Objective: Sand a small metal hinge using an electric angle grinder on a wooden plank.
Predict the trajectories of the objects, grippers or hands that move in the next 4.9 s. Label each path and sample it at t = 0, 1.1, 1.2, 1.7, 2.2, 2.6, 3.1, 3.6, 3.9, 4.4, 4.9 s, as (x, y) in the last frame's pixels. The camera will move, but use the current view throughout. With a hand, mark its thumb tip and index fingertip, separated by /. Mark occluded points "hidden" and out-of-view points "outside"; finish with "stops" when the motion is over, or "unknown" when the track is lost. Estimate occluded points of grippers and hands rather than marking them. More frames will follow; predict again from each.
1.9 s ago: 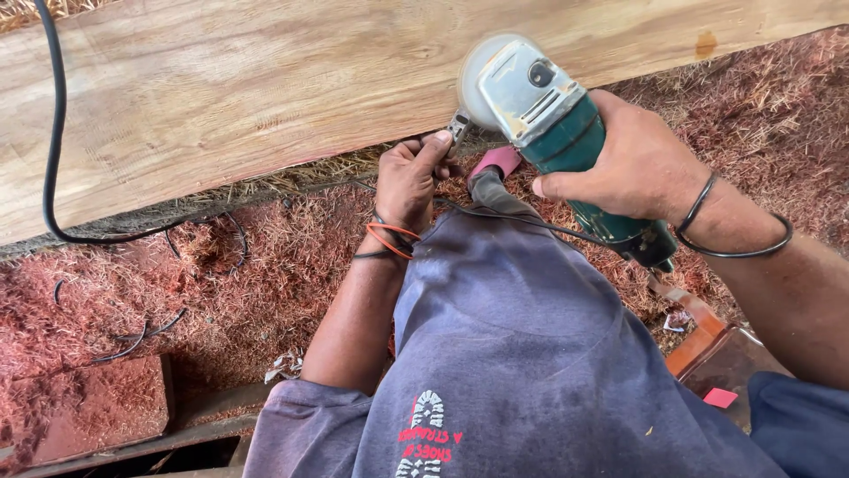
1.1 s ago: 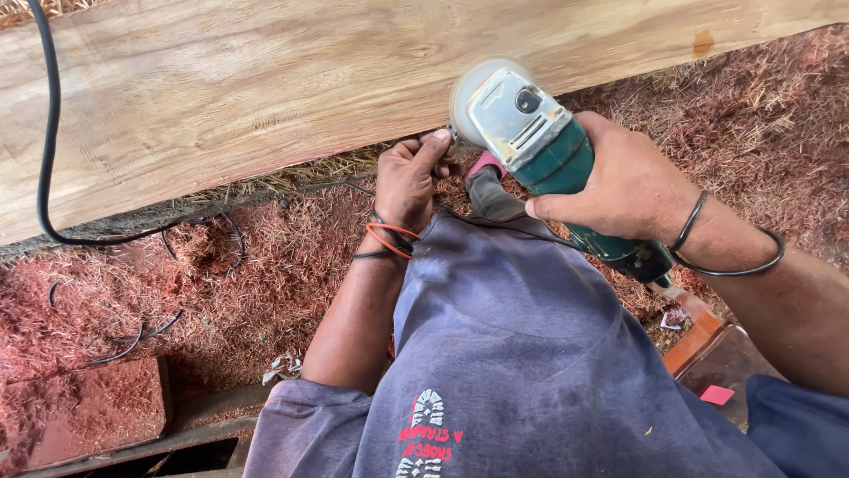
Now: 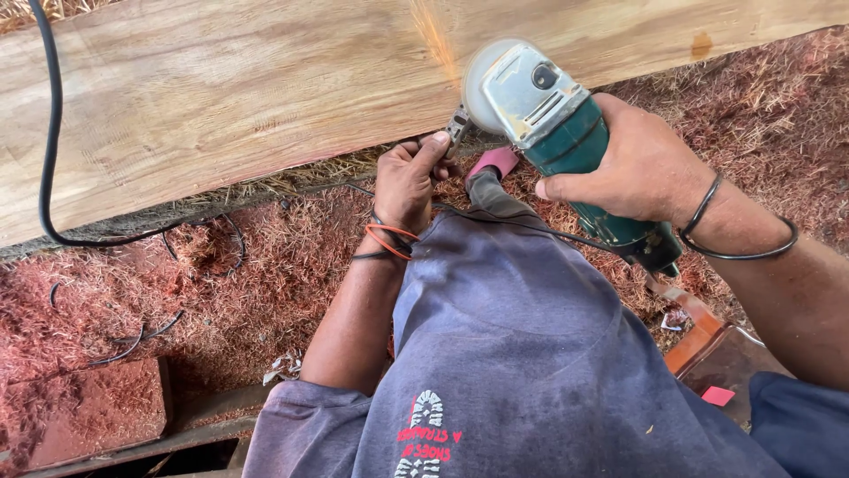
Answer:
green angle grinder: (568, 146) (573, 143) (560, 156) (560, 152) (577, 132) (592, 111) (642, 120) (675, 97) (643, 84) (657, 84) (664, 97)
small metal hinge: (456, 126) (459, 120) (453, 128) (452, 128) (459, 117) (464, 113) hidden hidden hidden hidden outside
right hand: (555, 192)/(571, 134) (559, 191)/(573, 127) (550, 203)/(565, 138) (548, 197)/(561, 137) (561, 177)/(573, 118) (574, 158)/(589, 104) (613, 164)/(630, 112) (636, 138)/(658, 83) (591, 122)/(617, 72) (602, 120)/(631, 74) (618, 146)/(636, 97)

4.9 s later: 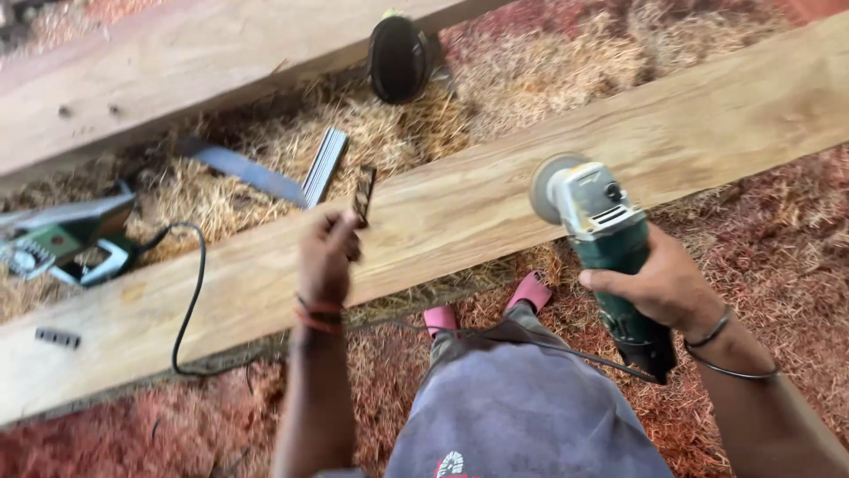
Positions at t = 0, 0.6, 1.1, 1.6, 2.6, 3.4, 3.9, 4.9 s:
green angle grinder: (612, 248) (569, 255) (569, 259) (564, 261) (512, 292) (510, 288) (516, 279) (521, 276)
small metal hinge: (363, 195) (418, 278) (427, 273) (436, 272) (437, 279) (434, 279) (438, 275) (439, 272)
left hand: (355, 221)/(358, 218) (436, 284)/(443, 289) (396, 275)/(415, 290) (417, 294)/(425, 290) (436, 290)/(436, 290) stops
right hand: (583, 285)/(594, 248) (559, 291)/(559, 255) (559, 296)/(560, 257) (557, 298)/(557, 257) (503, 327)/(510, 280) (500, 323)/(508, 275) (504, 314)/(511, 269) (509, 310)/(517, 267)

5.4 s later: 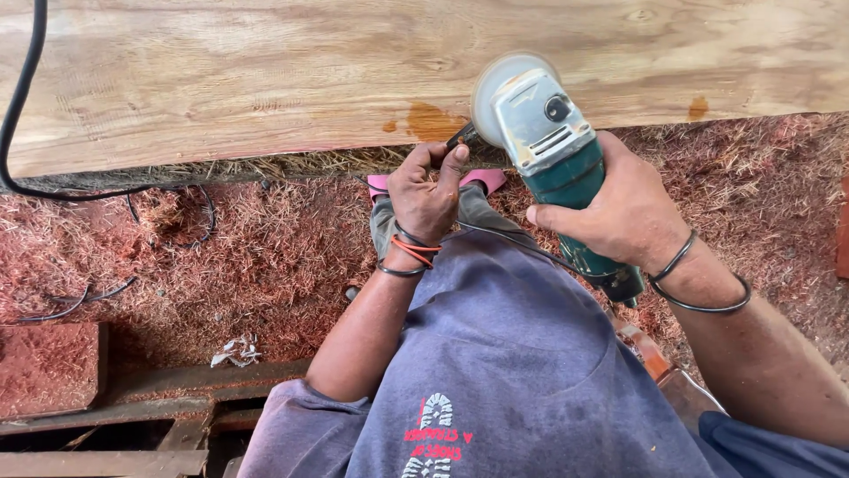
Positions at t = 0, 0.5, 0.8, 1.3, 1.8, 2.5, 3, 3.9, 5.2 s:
green angle grinder: (562, 177) (571, 169) (580, 160) (587, 153) (604, 146) (562, 174) (581, 158) (593, 151) (595, 148)
small metal hinge: (463, 135) (466, 133) (470, 129) (471, 128) (476, 123) (460, 136) (468, 130) stops
right hand: (541, 216)/(564, 152) (546, 210)/(572, 147) (554, 202)/(575, 145) (561, 195)/(581, 143) (573, 188)/(593, 136) (540, 214)/(560, 150) (556, 200)/(572, 145) (565, 194)/(577, 141) (568, 192)/(581, 141)

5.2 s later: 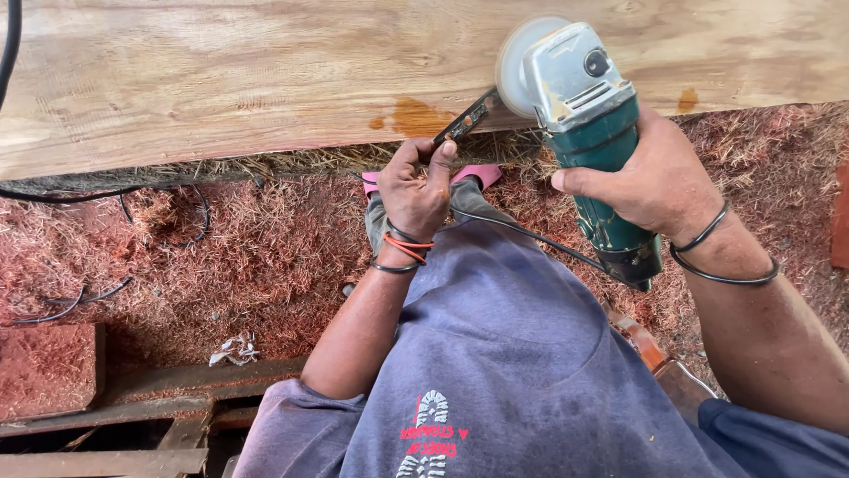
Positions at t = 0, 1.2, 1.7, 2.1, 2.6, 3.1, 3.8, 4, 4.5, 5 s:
green angle grinder: (593, 139) (571, 155) (586, 144) (599, 136) (564, 157) (559, 159) (580, 145) (584, 142) (597, 140) (589, 140)
right hand: (566, 185)/(579, 133) (550, 198)/(565, 137) (562, 188)/(574, 137) (571, 181)/(586, 131) (544, 201)/(562, 140) (540, 204)/(558, 139) (558, 188)/(574, 132) (561, 188)/(578, 134) (571, 187)/(585, 134) (563, 187)/(580, 133)

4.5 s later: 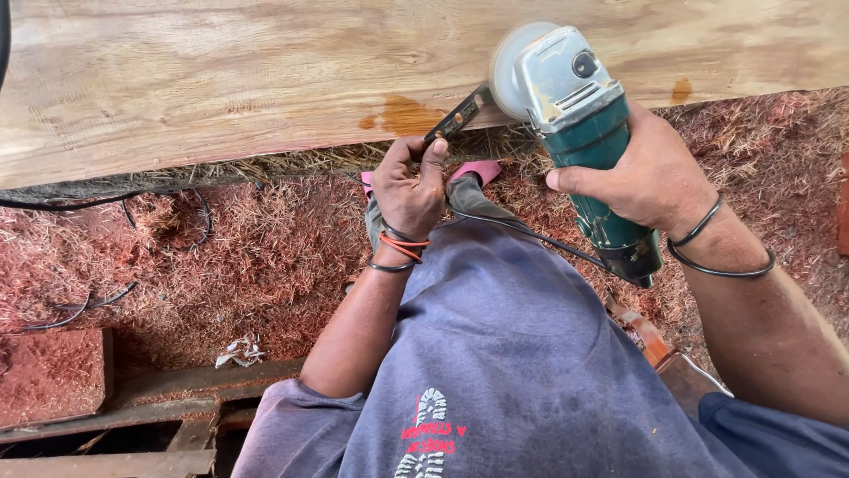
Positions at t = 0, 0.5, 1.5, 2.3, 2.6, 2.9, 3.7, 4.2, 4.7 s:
green angle grinder: (585, 138) (577, 138) (550, 152) (582, 134) (595, 127) (570, 142) (543, 157) (559, 144) (580, 130)
small metal hinge: (458, 116) (457, 117) (446, 127) (457, 119) (461, 116) (455, 120) (443, 132) (452, 126) (458, 120)
right hand: (561, 185)/(573, 132) (553, 185)/(569, 131) (532, 200)/(551, 138) (555, 179)/(569, 129) (566, 172)/(581, 128) (548, 187)/(565, 133) (526, 205)/(550, 140) (539, 191)/(553, 136) (555, 177)/(565, 127)

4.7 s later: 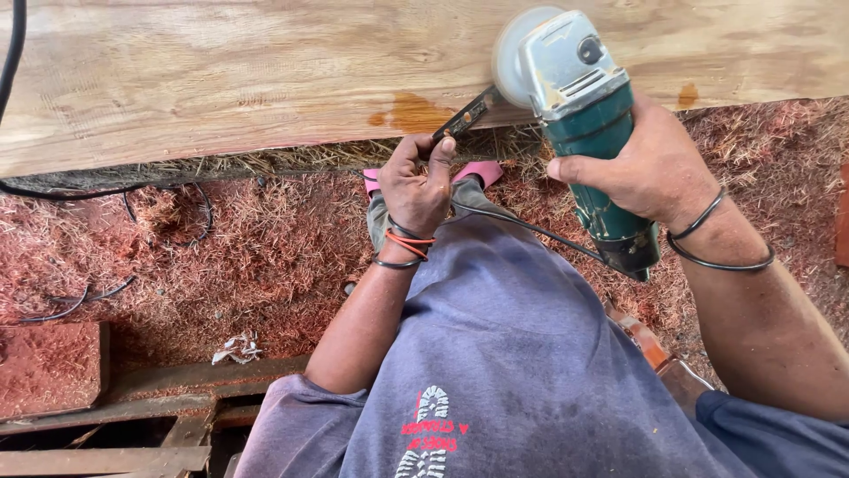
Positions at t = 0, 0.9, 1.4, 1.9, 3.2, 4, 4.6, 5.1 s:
green angle grinder: (589, 127) (552, 154) (556, 152) (570, 145) (598, 130) (561, 148) (579, 135) (588, 130)
right hand: (562, 174)/(573, 124) (533, 200)/(556, 136) (534, 198)/(558, 139) (549, 190)/(563, 129) (571, 175)/(587, 122) (540, 193)/(559, 136) (556, 179)/(572, 132) (560, 178)/(573, 125)

